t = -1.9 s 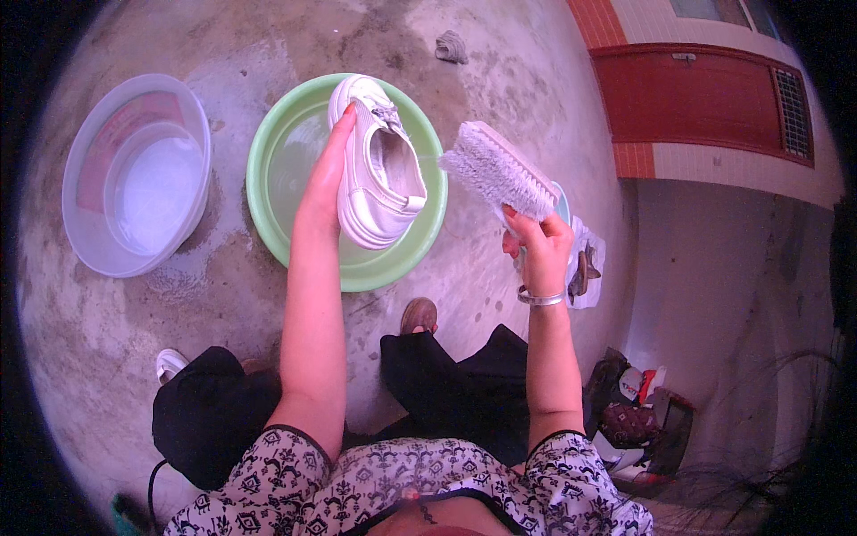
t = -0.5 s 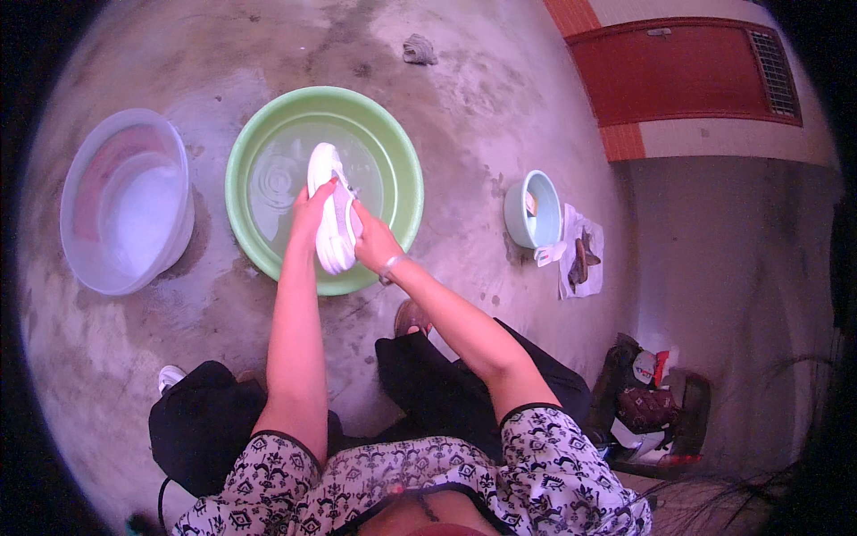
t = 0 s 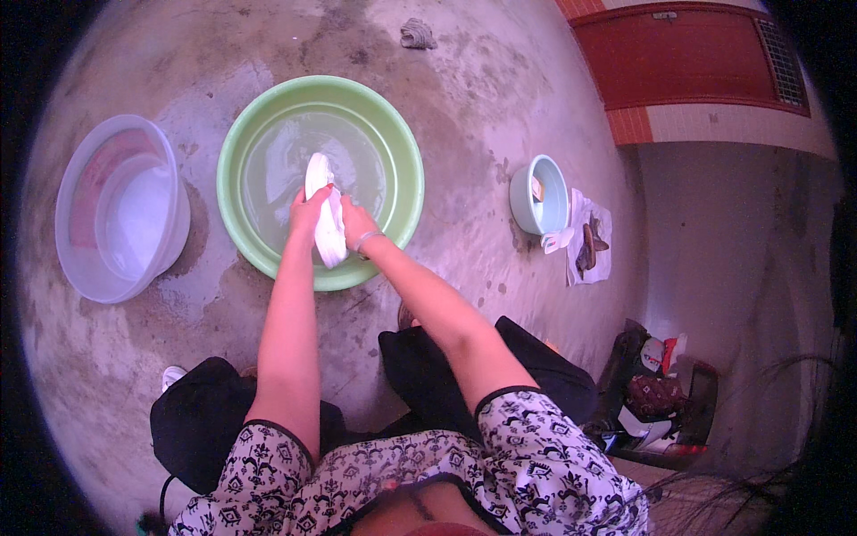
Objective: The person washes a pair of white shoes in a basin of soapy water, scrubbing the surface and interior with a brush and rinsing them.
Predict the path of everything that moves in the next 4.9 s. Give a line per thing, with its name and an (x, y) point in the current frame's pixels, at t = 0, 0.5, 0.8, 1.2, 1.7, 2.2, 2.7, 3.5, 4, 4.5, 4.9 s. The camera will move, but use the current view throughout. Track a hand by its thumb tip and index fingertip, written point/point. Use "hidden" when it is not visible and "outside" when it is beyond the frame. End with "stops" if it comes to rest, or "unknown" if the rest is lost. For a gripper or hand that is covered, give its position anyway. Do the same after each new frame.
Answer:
white sneaker: (325, 212) (327, 188) (329, 198) (337, 215) (331, 216) (319, 173) (312, 181) (301, 188) (313, 203) (315, 197) (320, 196)
white scrub brush: hidden (398, 198) (397, 164) (406, 143) (400, 157) (401, 161) (394, 175) (391, 169) (352, 164) (356, 168) (361, 174)
left hand: (328, 188)/(322, 184) (322, 167)/(324, 167) (327, 169)/(333, 171) (340, 185)/(351, 191) (328, 165)/(329, 185) (322, 186)/(312, 201) (293, 170)/(297, 172) (312, 169)/(322, 165) (325, 173)/(340, 169) (352, 157)/(362, 156) (355, 164)/(364, 164)
right hand: (338, 221)/(345, 210) (393, 226)/(406, 198) (392, 186)/(387, 179) (396, 164)/(389, 158) (374, 175)/(369, 168) (370, 169)/(368, 162) (367, 179)/(362, 173) (367, 187)/(376, 185) (336, 187)/(363, 168) (365, 114)/(382, 77) unknown

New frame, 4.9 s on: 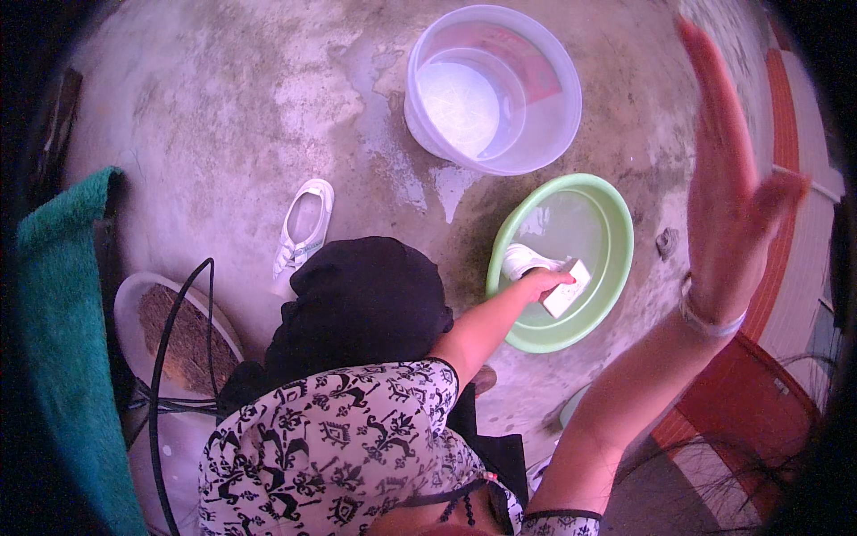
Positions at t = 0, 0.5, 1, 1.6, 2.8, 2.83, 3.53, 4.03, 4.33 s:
left hand: (574, 281)/(573, 284) (569, 270)/(570, 274) (554, 241)/(567, 261) (547, 258)/(554, 268) (543, 261)/(549, 267) (547, 262)/(554, 268) (556, 257)/(564, 267) stops
right hand: (784, 190)/(702, 57) (612, 232)/(634, 219) (575, 282)/(598, 279) (557, 269)/(586, 265) (556, 278)/(585, 267) (561, 277)/(589, 268) (596, 298)/(589, 284) (571, 286)/(590, 277) (564, 281)/(593, 273)

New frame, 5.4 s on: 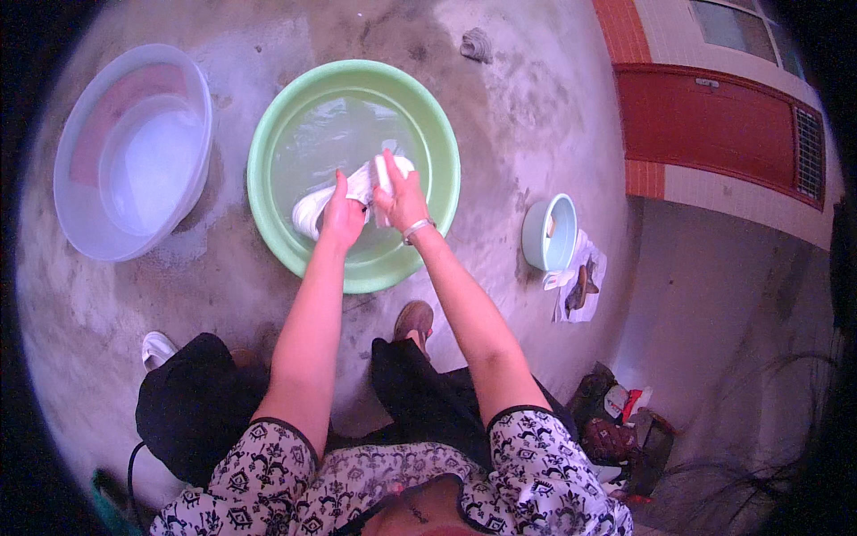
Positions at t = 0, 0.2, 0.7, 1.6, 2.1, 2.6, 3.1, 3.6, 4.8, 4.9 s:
white sneaker: (351, 189) (348, 195) (343, 193) (332, 197) (344, 194) (350, 191) (352, 197) (337, 203) (360, 205) (361, 205)
white scrub brush: (383, 185) (360, 198) (366, 181) (345, 190) (376, 173) (392, 172) (384, 189) (352, 195) (418, 174) (422, 174)
left hand: (337, 173)/(368, 176) (333, 177)/(362, 178) (329, 176)/(360, 177) (328, 179)/(359, 183) (330, 177)/(360, 175) (334, 173)/(368, 177) (330, 178)/(366, 183) (328, 178)/(357, 185) (376, 194)/(383, 188) (377, 197)/(384, 190)
right hand: (372, 197)/(386, 156) (362, 207)/(370, 164) (364, 194)/(379, 154) (355, 201)/(362, 161) (361, 198)/(371, 159) (371, 183)/(389, 145) (371, 197)/(387, 156) (361, 200)/(371, 163) (426, 163)/(416, 159) (431, 162)/(415, 155)

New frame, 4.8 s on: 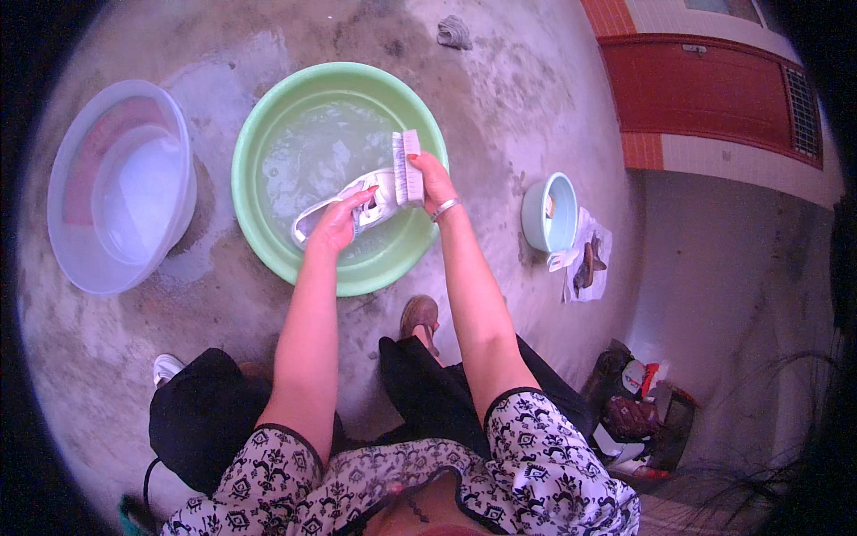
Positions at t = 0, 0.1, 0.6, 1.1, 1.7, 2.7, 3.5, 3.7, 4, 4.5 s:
white sneaker: (352, 206) (353, 206) (354, 205) (349, 199) (351, 200) (331, 197) (324, 198) (320, 201) (299, 210) (340, 171)
white scrub brush: (407, 167) (411, 167) (406, 164) (407, 157) (391, 145) (387, 160) (394, 171) (391, 165) (345, 180) (382, 209)
left hand: (367, 193)/(374, 186) (368, 196)/(375, 188) (363, 182)/(379, 177) (359, 186)/(362, 181) (340, 178)/(350, 177) (359, 190)/(359, 184) (334, 183)/(338, 180) (328, 182)/(333, 184) (318, 178)/(336, 176) (338, 163)/(351, 156)
right hand: (414, 156)/(403, 153) (418, 154)/(402, 149) (416, 151)/(403, 144) (414, 146)/(414, 141) (365, 160)/(390, 128) (373, 159)/(383, 141) (388, 162)/(409, 149) (377, 171)/(399, 150) (342, 191)/(351, 161) (414, 170)/(408, 161)

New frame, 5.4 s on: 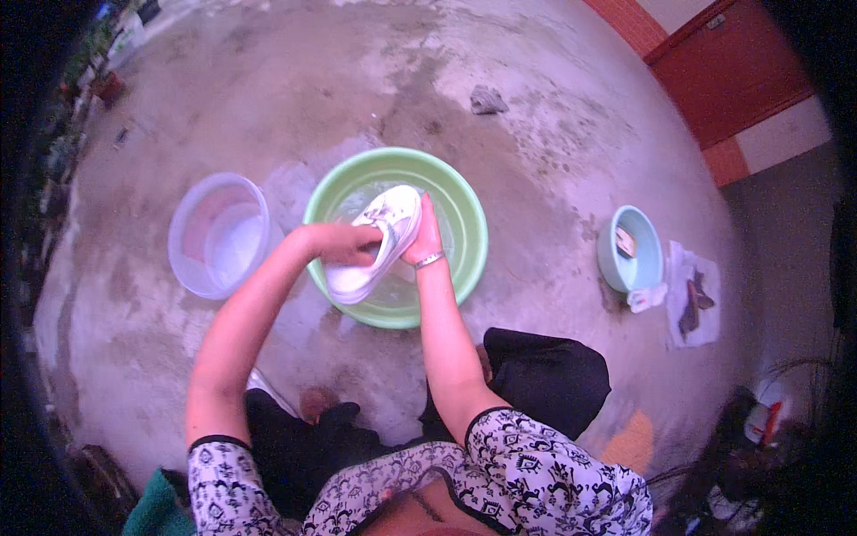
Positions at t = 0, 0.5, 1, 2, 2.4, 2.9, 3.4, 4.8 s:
white sneaker: (375, 243) (353, 221) (329, 239) (334, 247) (341, 256) stops
left hand: (370, 263)/(383, 253) (371, 230)/(370, 205) (353, 220)/(342, 198) (352, 215)/(357, 205) (362, 229)/(358, 212) (363, 236)/(359, 216) (353, 245)/(346, 219) (364, 230)/(353, 215)
right hand: (426, 193)/(393, 189) (391, 169)/(365, 165) (360, 176)/(330, 177) (369, 192)/(341, 191) (370, 191)/(349, 189) (366, 199)/(346, 196) (368, 194)/(347, 191) (373, 195)/(343, 192)

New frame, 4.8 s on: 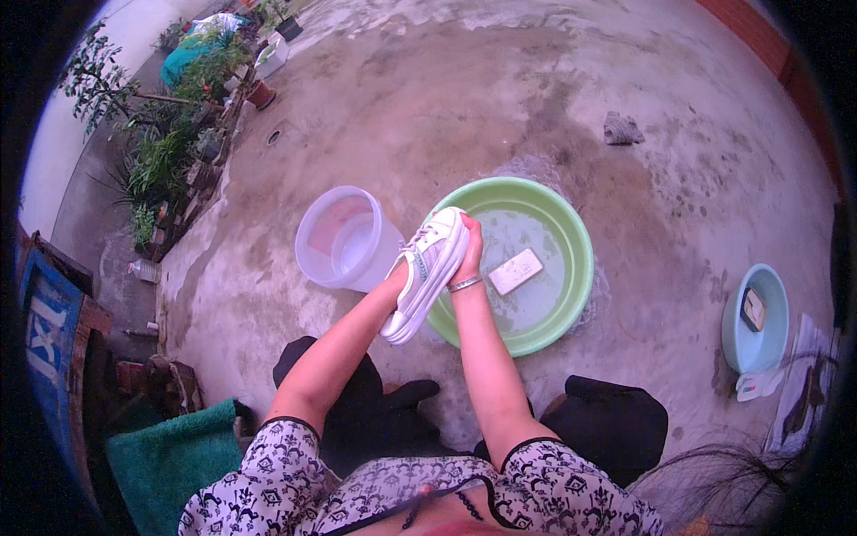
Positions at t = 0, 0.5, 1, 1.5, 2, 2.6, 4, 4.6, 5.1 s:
white sneaker: (428, 272) (426, 271) (424, 263) (425, 267) (423, 275) (417, 263) (416, 270) (421, 269) (454, 265)
left hand: (451, 249)/(448, 234) (440, 256)/(439, 238) (438, 241)/(440, 228) (443, 245)/(442, 235) (443, 259)/(443, 236) (437, 246)/(439, 231) (437, 238)/(438, 228) (426, 249)/(428, 237) (443, 283)/(453, 270)
right hand: (470, 217)/(442, 211) (464, 215)/(438, 210) (465, 207)/(442, 200) (470, 212)/(447, 205) (461, 220)/(442, 215) (445, 217)/(427, 214) (458, 215)/(436, 210) (458, 213)/(440, 206) (497, 216)/(479, 207)

